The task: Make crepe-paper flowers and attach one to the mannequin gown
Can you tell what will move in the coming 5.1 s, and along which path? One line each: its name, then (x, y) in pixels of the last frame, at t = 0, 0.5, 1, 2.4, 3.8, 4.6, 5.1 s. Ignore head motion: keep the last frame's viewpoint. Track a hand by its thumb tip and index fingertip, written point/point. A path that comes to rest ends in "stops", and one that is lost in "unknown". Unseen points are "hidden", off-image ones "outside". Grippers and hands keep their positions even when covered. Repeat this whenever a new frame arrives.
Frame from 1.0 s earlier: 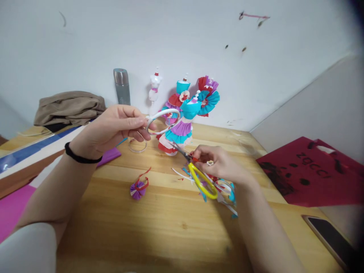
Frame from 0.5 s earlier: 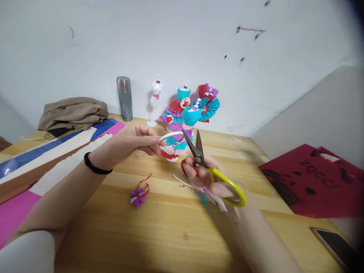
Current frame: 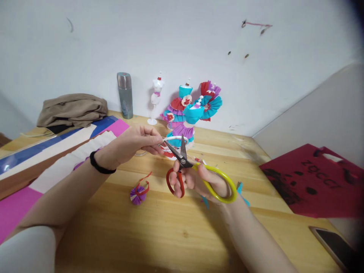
scissors with red and yellow handles: (189, 168) (192, 163) (185, 168) (178, 196) stops
thin white tape roll: (174, 146) (172, 143) (166, 145) (167, 155) (163, 178) stops
small white piece of tape: hidden hidden hidden hidden (175, 159) (183, 156) (177, 157)
left hand: (167, 139)/(164, 146) (172, 147)/(165, 150) (164, 152)/(157, 156) (159, 157)/(153, 158) (173, 167)/(164, 170) (167, 144)/(165, 147) unknown
right hand: (201, 164)/(174, 172) (204, 154)/(176, 161) (194, 155)/(171, 167) unknown

